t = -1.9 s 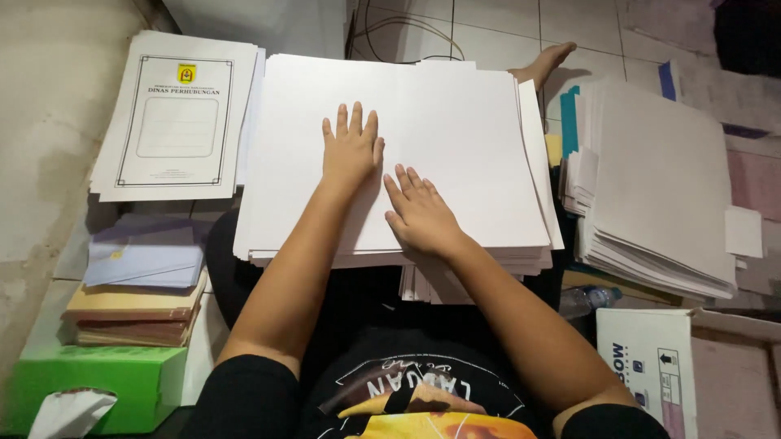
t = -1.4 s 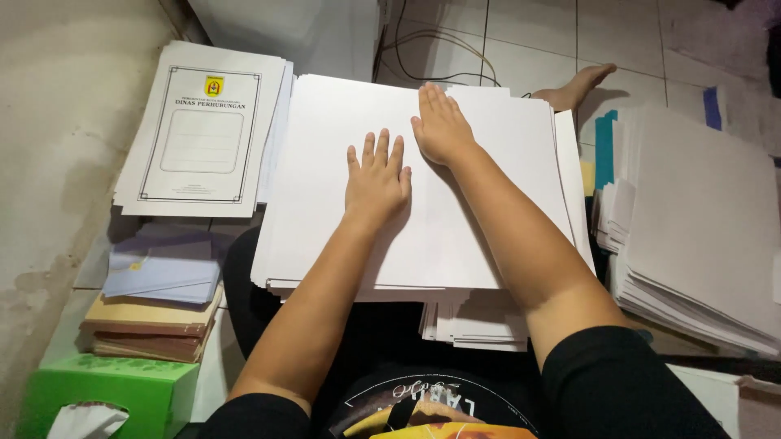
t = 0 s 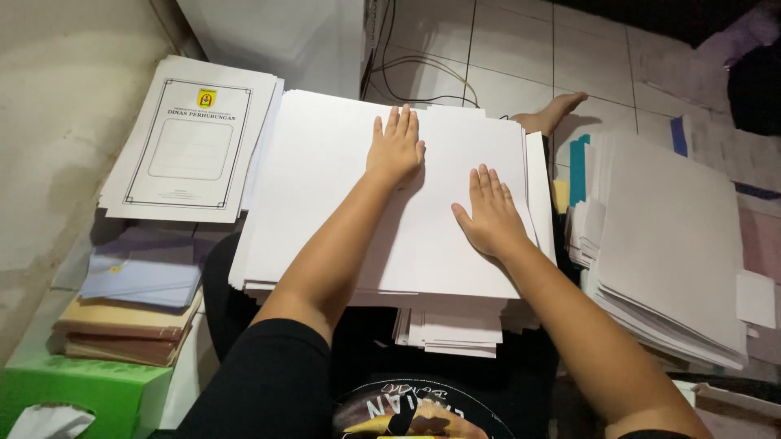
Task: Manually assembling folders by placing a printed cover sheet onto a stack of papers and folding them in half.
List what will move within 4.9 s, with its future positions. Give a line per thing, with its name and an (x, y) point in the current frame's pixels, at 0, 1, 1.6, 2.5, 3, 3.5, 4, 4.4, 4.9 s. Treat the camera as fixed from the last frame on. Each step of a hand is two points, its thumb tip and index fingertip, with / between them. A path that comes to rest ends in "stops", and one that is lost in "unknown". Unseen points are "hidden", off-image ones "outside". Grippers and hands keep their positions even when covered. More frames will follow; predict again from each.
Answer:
left hand: (422, 141)/(413, 115) (390, 200)/(392, 172) (391, 207)/(382, 177) (428, 135)/(421, 110) (414, 213)/(407, 182) (401, 244)/(402, 213) (361, 228)/(368, 202) (238, 182)/(205, 165) (252, 213)/(201, 191)
right hand: (453, 203)/(473, 176) (397, 204)/(402, 171) (434, 131)/(450, 113) (497, 165)/(522, 147) (495, 166)/(518, 149) (411, 189)/(417, 160) (377, 182)/(379, 152) (304, 209)/(316, 172) (285, 219)/(293, 178)

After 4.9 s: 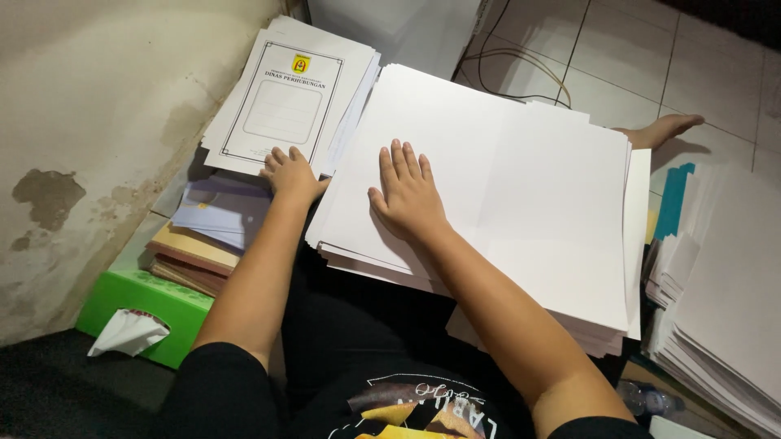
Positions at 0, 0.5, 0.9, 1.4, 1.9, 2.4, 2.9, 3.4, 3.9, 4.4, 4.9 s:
white folder with printed cover: (283, 105) (297, 80) (485, 143) (540, 201) (553, 210) (559, 212) (555, 215) stops
left hand: (332, 179)/(290, 149) (311, 117)/(317, 95) (520, 261)/(537, 252) (476, 195)/(480, 168) (477, 206)/(487, 175) (482, 211)/(489, 178) (484, 212)/(490, 177) (485, 213)/(489, 175) (485, 217)/(489, 174) stops
right hand: (370, 190)/(383, 152) (371, 185)/(386, 151) (518, 176)/(524, 157) (580, 238)/(617, 190) (603, 246)/(621, 202) (612, 249)/(621, 207) (603, 256)/(640, 212) (595, 251)/(631, 208) (602, 252)/(644, 211) (606, 251)/(650, 205) (604, 240)/(645, 197)

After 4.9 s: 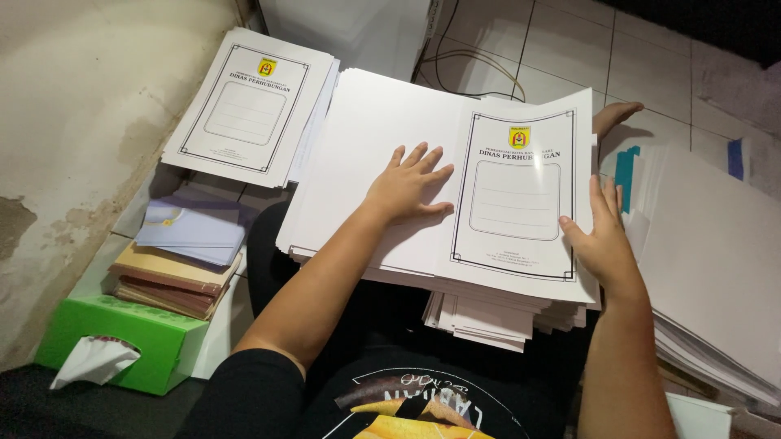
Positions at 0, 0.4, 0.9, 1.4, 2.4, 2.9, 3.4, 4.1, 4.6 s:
white folder with printed cover: (515, 198) (524, 172) (457, 175) (454, 189) (447, 184) stops
left hand: (451, 209)/(451, 169) (448, 199)/(456, 170) (404, 133)/(410, 119) (415, 143)/(410, 119) (440, 165)/(454, 143) (440, 163)/(455, 143) (440, 164)/(455, 144) (423, 166)/(432, 137) (468, 196)/(469, 164)
right hand: (565, 218)/(597, 175) (540, 195)/(524, 169) (435, 201)/(445, 165) (440, 205)/(445, 172) (445, 198)/(450, 167) (462, 182)/(463, 151) (460, 183)/(461, 152) (453, 133)/(458, 108) (545, 163)/(569, 144)

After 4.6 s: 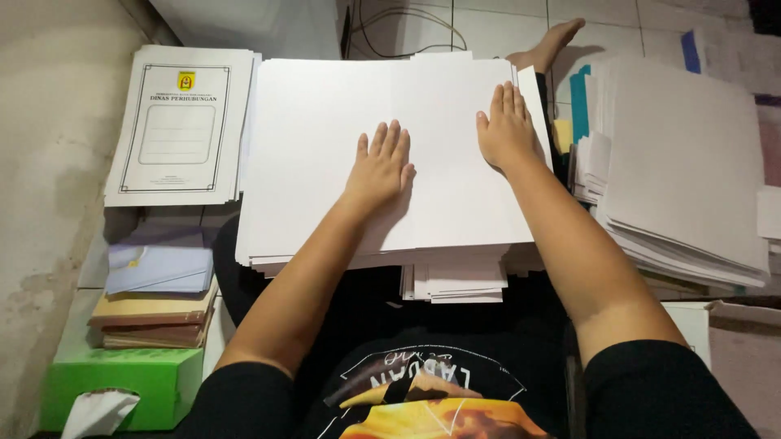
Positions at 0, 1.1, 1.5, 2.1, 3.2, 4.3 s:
white folder with printed cover: (178, 129) (178, 129) (178, 129) (178, 129) (178, 129) (178, 103)
left hand: (411, 165)/(405, 131) (392, 150)/(396, 123) (363, 149)/(363, 119) (402, 161)/(409, 134) (385, 217)/(396, 188) (137, 140)/(138, 125)
right hand: (481, 111)/(501, 85) (451, 111)/(465, 84) (373, 101)/(377, 73) (444, 119)/(464, 93) (401, 130)/(422, 101) (330, 159)/(342, 129)

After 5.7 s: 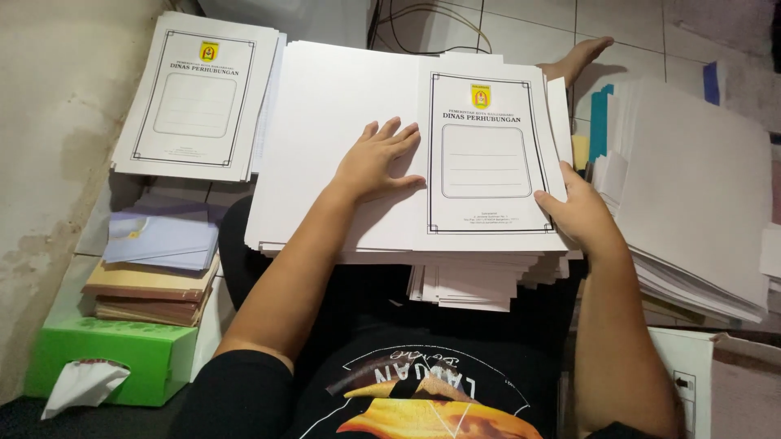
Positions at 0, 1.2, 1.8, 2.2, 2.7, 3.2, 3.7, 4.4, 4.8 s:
white folder with printed cover: (486, 156) (414, 152) stops
left hand: (427, 182)/(420, 134) (220, 101)/(277, 71) (396, 131)/(394, 106) (397, 132)/(391, 101) (392, 130)/(390, 105) (386, 132)/(386, 107) (439, 187)/(441, 159) (429, 150)/(426, 121) (425, 151)/(423, 122)
right hand: (528, 197)/(559, 162) (404, 189)/(415, 160) (402, 192)/(413, 156) (404, 100)/(414, 68) (401, 138)/(412, 108) (407, 106)/(416, 79) (483, 126)/(499, 102) (499, 104)/(525, 85) (448, 199)/(466, 169)

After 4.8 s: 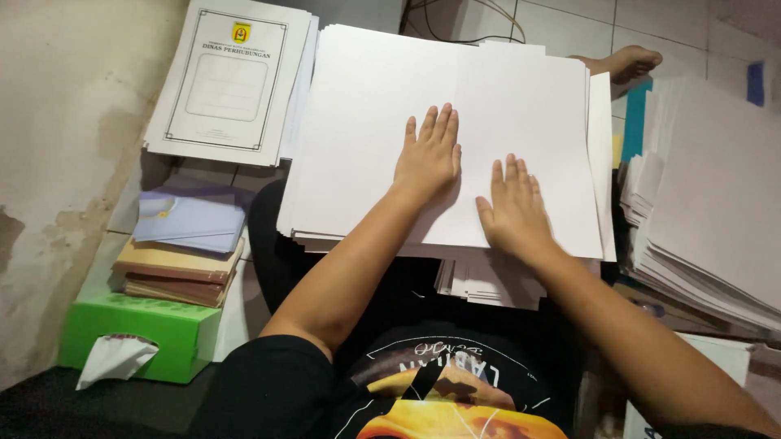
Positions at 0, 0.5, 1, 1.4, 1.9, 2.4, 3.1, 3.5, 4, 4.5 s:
white folder with printed cover: (227, 84) (227, 84) (227, 84) (227, 84) (220, 54) (246, 89) (243, 85) (413, 69) (524, 154) (524, 153)
left hand: (456, 146)/(455, 115) (449, 218)/(453, 185) (311, 146)/(326, 128) (269, 174)/(260, 146) (244, 97)/(242, 83) (271, 165)/(266, 142) (251, 129)/(248, 109) (457, 187)/(473, 170) (461, 162)/(462, 124) (466, 181)/(459, 125)
right hand: (478, 196)/(497, 166) (453, 143)/(464, 112) (363, 123)/(373, 86) (363, 124)/(371, 90) (356, 126)/(367, 92) (357, 118)/(367, 93) (361, 117)/(369, 94) (501, 96)/(470, 70) (575, 185)/(600, 139) (575, 180)/(602, 146)

